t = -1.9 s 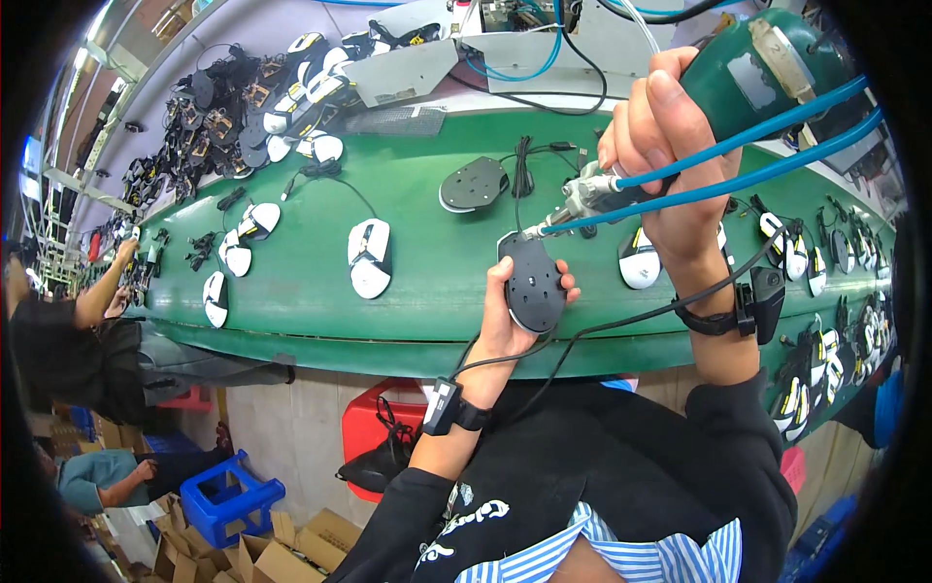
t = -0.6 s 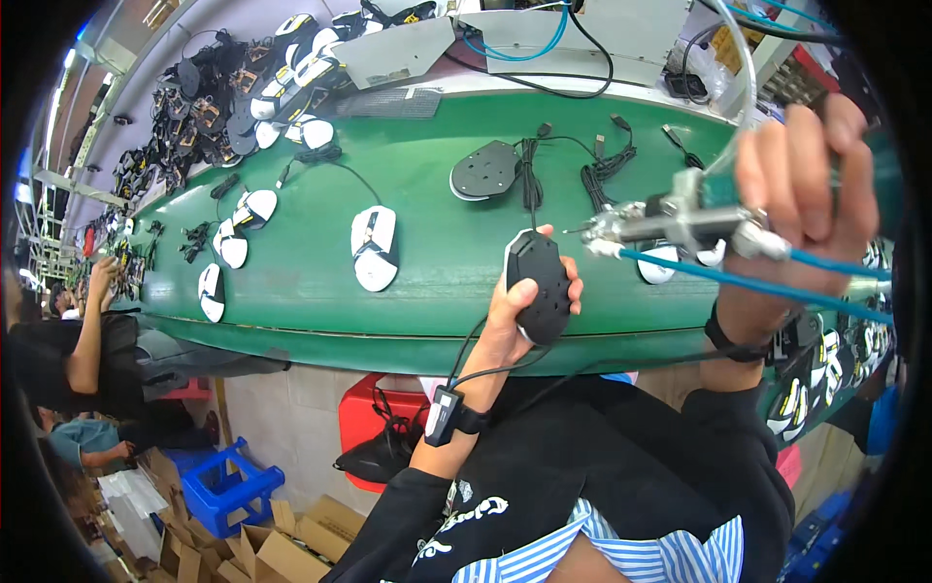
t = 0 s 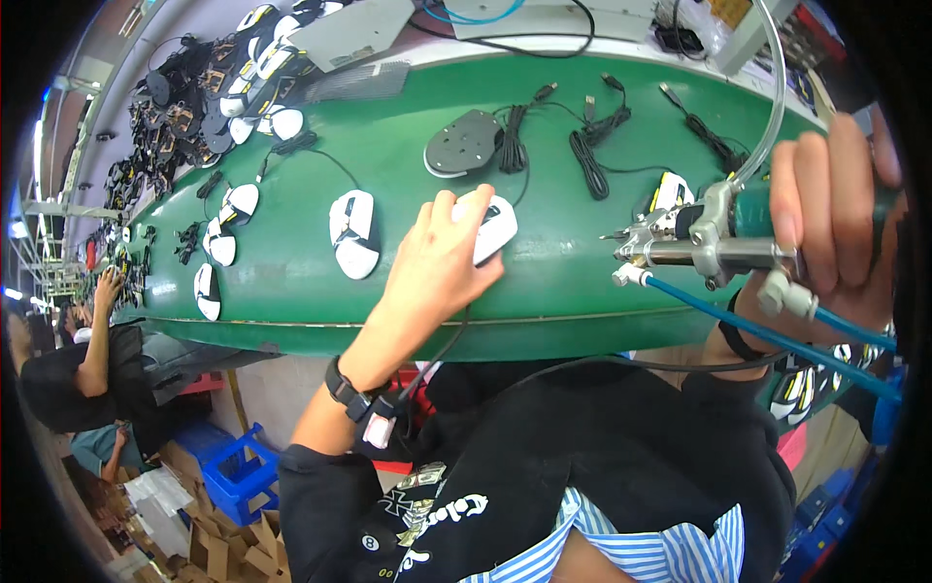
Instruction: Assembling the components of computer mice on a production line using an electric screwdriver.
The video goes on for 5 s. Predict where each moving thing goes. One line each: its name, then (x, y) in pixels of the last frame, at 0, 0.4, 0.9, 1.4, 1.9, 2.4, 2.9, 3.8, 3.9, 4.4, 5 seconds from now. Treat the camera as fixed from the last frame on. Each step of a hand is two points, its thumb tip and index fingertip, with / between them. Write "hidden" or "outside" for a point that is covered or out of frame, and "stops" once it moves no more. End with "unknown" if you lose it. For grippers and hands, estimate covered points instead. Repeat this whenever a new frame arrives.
green electric screwdriver: (786, 211) (816, 144) (864, 195) (779, 92) (772, 130) (750, 139) (740, 122) (735, 130) (740, 135) (806, 268) (738, 256)
white wired mouse with black base: (485, 226) (478, 202) (472, 229) (519, 248) (587, 253) (596, 258) (590, 259) (584, 259) (589, 260) (564, 257) (558, 256)
left hand: (490, 252)/(482, 190) (474, 228)/(469, 166) (466, 258)/(461, 203) (471, 215)/(500, 196) (570, 232)/(580, 209) (585, 240)/(589, 211) (581, 238)/(583, 208) (553, 226)/(595, 215) (561, 227)/(607, 230) (548, 219)/(590, 212) (549, 225)/(593, 215)

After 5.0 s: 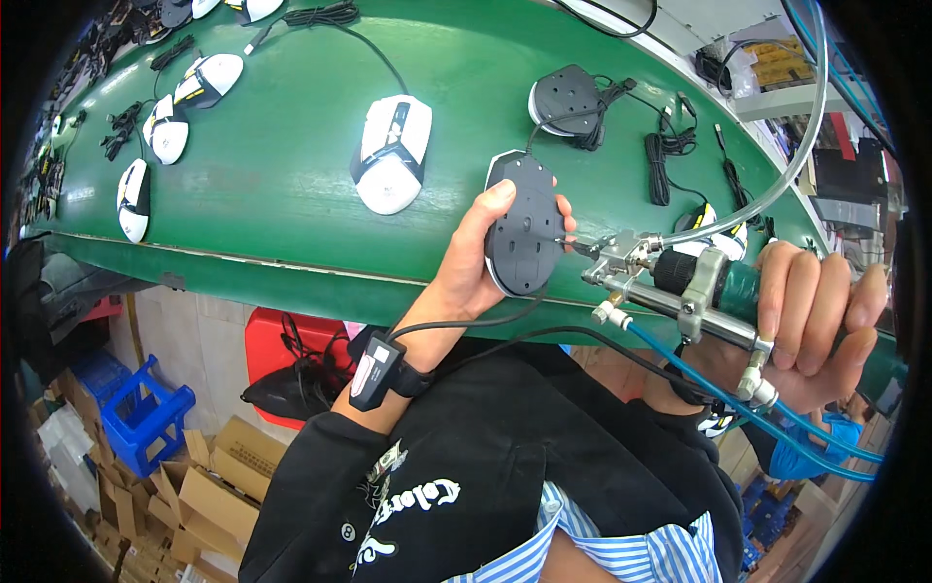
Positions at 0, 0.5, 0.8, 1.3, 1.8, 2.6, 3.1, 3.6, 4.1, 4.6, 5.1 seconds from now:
green electric screwdriver: (757, 294) (780, 423) (744, 390) (716, 370) (781, 355) (791, 376) (812, 357) (840, 247) (812, 35) outside hidden
white wired mouse with black base: (520, 223) (514, 214) (513, 213) (512, 211) (507, 214) (538, 215) (699, 191) stops
white wired mouse with black base: (392, 153) (392, 153) (392, 153) (392, 153) (392, 153) (392, 153) (392, 153) (412, 143) (440, 188) (421, 186) (414, 186)
right hand: (874, 355)/(865, 317) (815, 481)/(832, 478) (753, 475)/(795, 465) (770, 487)/(810, 431) unknown

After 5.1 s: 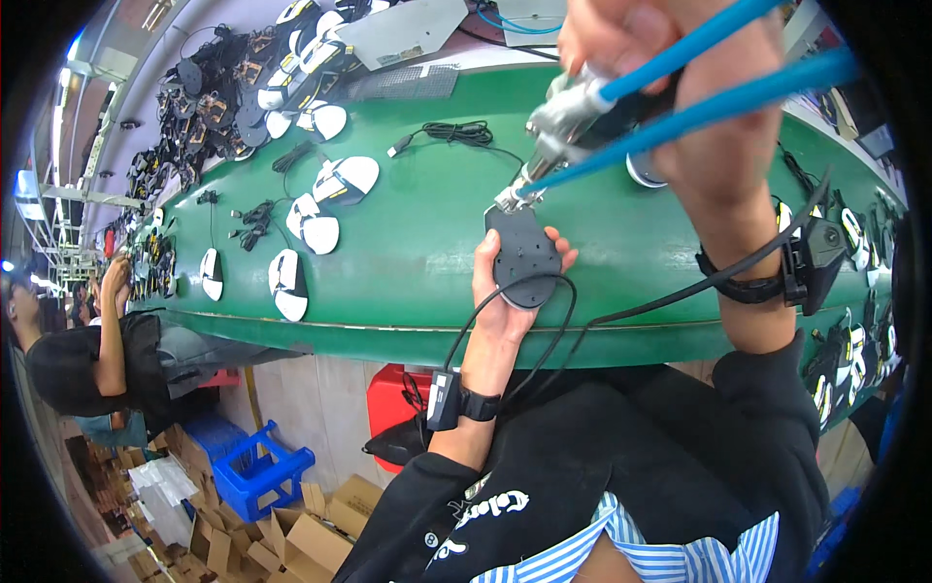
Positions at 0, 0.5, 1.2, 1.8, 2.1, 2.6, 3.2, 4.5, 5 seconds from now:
green electric screwdriver: (655, 66) (591, 59) (605, 117) (557, 159) (650, 157) (625, 151) (600, 193) (604, 271) (818, 293)
white wired mouse with black base: (523, 257) (520, 259) (503, 253) (515, 253) (498, 251) (484, 254) (485, 252) (499, 243) (639, 198)
left hand: (490, 231)/(532, 211) (488, 233)/(529, 210) (478, 230)/(514, 208) (480, 233)/(529, 213) (461, 226)/(502, 205) (458, 224)/(501, 208) (458, 227)/(497, 208) (494, 214)/(516, 198) (406, 179)/(345, 153)

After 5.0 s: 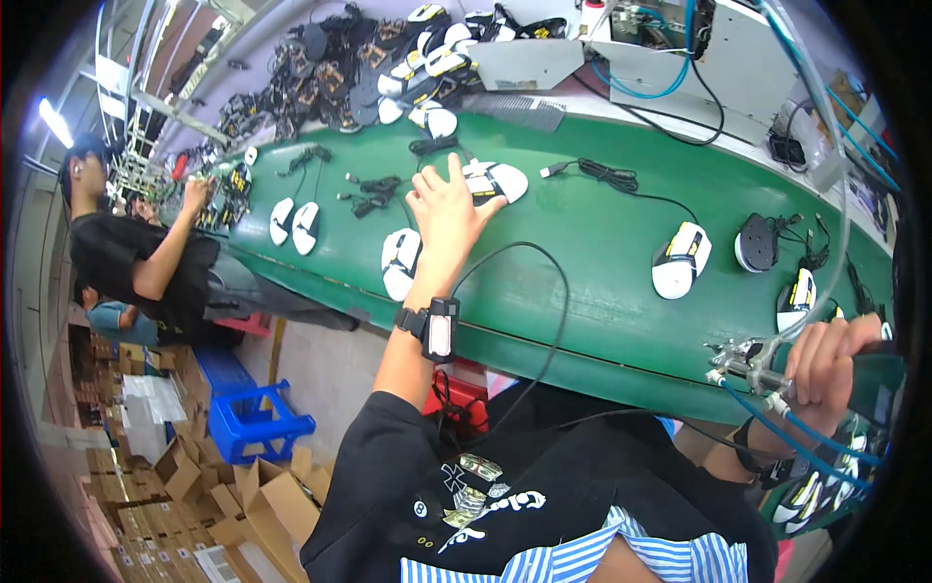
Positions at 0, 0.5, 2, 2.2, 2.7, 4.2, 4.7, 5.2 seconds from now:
green electric screwdriver: (815, 367) (850, 348) (826, 244) (816, 236) (669, 167) (544, 154) (524, 163) (506, 190)
white wired mouse with black base: (492, 184) (541, 219) (635, 273) stops
white wired mouse with black base: (425, 208) (425, 208) (456, 205) (459, 224) (541, 284) (531, 281) (526, 283) (522, 278)
left hand: (503, 201)/(456, 162) (574, 240)/(550, 216) (491, 224)/(453, 186) (473, 216)/(465, 187) (495, 275)/(549, 250) (517, 269)/(553, 259) (514, 269)/(553, 258) (493, 254)/(540, 248)
right hand: (842, 364)/(841, 347) (828, 337)/(824, 300) (835, 197)/(813, 168) (816, 190)/(798, 173) (636, 73)/(636, 63) (496, 65)/(506, 78) (471, 85)/(479, 97) (423, 89)/(451, 87)

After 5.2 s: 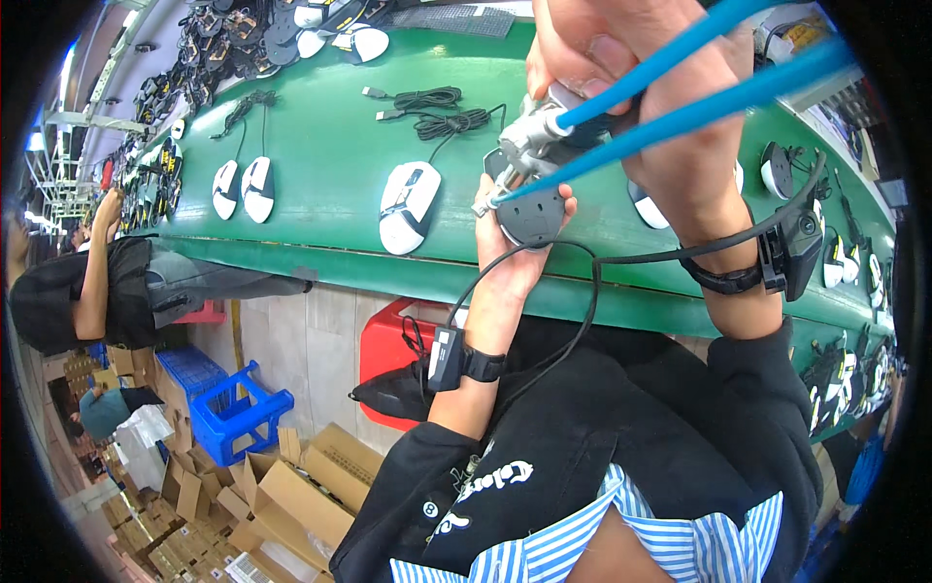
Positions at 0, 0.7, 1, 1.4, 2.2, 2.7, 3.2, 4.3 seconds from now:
green electric screwdriver: (626, 66) (745, 141) (760, 154) (774, 151) (812, 168) (756, 185) (780, 169) (634, 23)
white wired mouse with black base: (527, 200) (562, 195) (572, 205) (558, 207) (560, 206) (551, 202) (549, 201) (627, 203)
white wired mouse with black base: (409, 207) (409, 207) (409, 207) (409, 207) (409, 207) (409, 207) (409, 207) (450, 220)
left hand: (479, 176)/(533, 163) (520, 169)/(574, 169) (528, 176)/(572, 174) (510, 182)/(560, 174) (511, 181)/(550, 165) (503, 180)/(547, 173) (503, 177)/(549, 175) (463, 243)/(440, 177)

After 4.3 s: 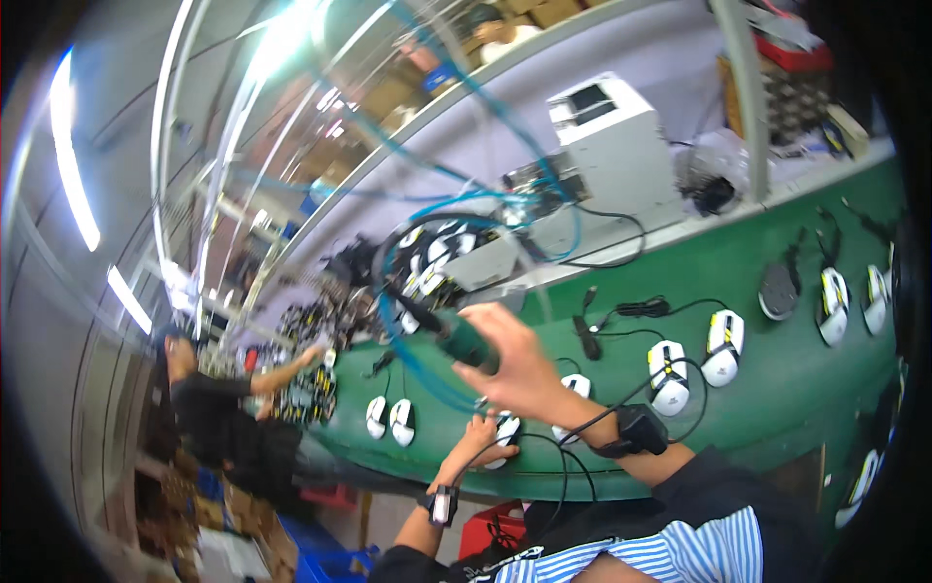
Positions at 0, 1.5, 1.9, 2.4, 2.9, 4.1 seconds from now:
green electric screwdriver: (469, 344) (441, 395) (442, 379) (414, 398) (436, 369) (454, 387)
white wired mouse with black base: (499, 439) (512, 442) (512, 443) (512, 443) (512, 441) (525, 425)
left hand: (513, 453)/(496, 410) (491, 426)/(519, 407) (491, 429)/(521, 409) (490, 429)/(519, 409) (491, 428)/(521, 408) (505, 408)/(525, 398)
right hand: (463, 370)/(458, 325) (399, 368)/(414, 371) (412, 368)/(427, 373) (372, 368)/(381, 371) (396, 358)/(405, 358) (450, 383)/(417, 357)

